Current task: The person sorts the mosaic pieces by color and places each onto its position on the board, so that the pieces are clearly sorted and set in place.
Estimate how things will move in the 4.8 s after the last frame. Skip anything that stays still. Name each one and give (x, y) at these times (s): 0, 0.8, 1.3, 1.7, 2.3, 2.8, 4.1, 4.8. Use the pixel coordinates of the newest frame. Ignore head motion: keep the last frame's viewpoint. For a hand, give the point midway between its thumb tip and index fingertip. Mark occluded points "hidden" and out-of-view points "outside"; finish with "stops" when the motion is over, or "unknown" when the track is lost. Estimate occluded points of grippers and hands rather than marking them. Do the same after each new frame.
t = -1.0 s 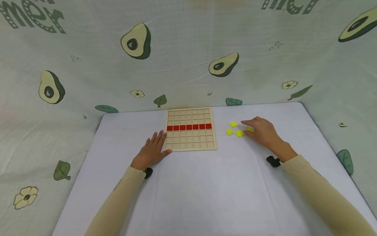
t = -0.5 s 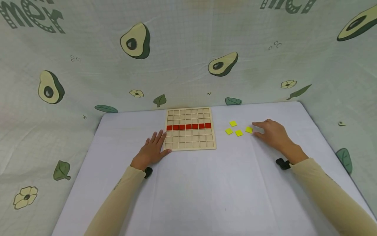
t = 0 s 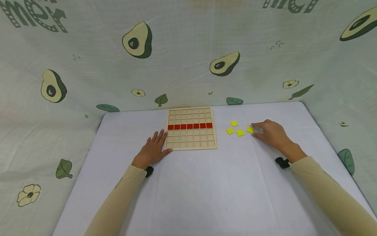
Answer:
yellow square mosaic tile: (250, 130) (250, 131) (250, 131) (250, 131) (247, 126) (237, 123) (189, 130) (174, 131)
right hand: (257, 130) (254, 131) (254, 131) (254, 131) (251, 126) (240, 124) (190, 131) (175, 133)

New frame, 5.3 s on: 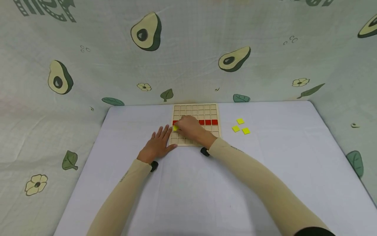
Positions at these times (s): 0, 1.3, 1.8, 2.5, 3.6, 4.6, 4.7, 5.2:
right hand: (177, 130) (177, 129) (178, 132) (178, 133) (174, 133) (215, 123) (219, 123) (246, 128)

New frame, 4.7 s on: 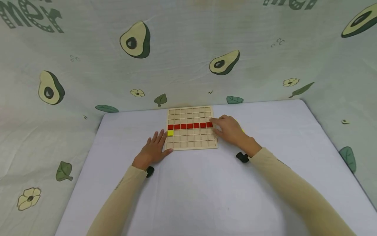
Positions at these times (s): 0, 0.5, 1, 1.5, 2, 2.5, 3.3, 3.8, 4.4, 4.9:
yellow square mosaic tile: (240, 132) (240, 132) (240, 132) (241, 133) (241, 135) (237, 133) (219, 128) (202, 129) (186, 131) (178, 133)
right hand: (213, 126) (240, 129) (244, 134) (245, 134) (245, 137) (242, 134) (222, 129) (204, 130) (186, 132) (179, 134)

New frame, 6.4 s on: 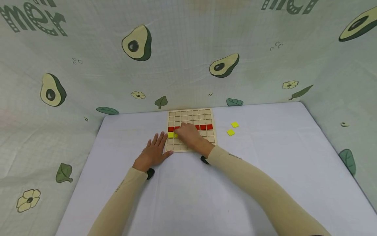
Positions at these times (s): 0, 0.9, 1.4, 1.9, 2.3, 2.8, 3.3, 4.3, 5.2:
right hand: (178, 135) (177, 139) (175, 139) (176, 139) (176, 140) (184, 138) (220, 129) (235, 134) (231, 136)

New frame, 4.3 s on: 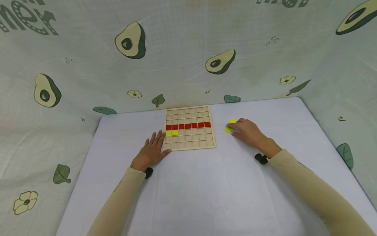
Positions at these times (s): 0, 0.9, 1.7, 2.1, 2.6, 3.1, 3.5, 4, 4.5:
yellow square mosaic tile: (229, 130) (225, 132) (195, 128) (185, 132) (181, 132) stops
right hand: (233, 131) (229, 133) (198, 130) (188, 133) (183, 133) (184, 134) (184, 136) (206, 127) (233, 123)

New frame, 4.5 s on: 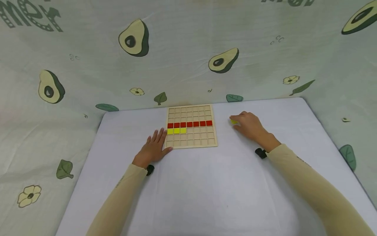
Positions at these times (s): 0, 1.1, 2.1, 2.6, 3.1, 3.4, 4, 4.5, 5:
yellow square mosaic tile: (234, 122) (234, 123) (211, 122) (193, 127) (188, 129) stops
right hand: (234, 123) (238, 125) (214, 124) (195, 128) (191, 131) stops

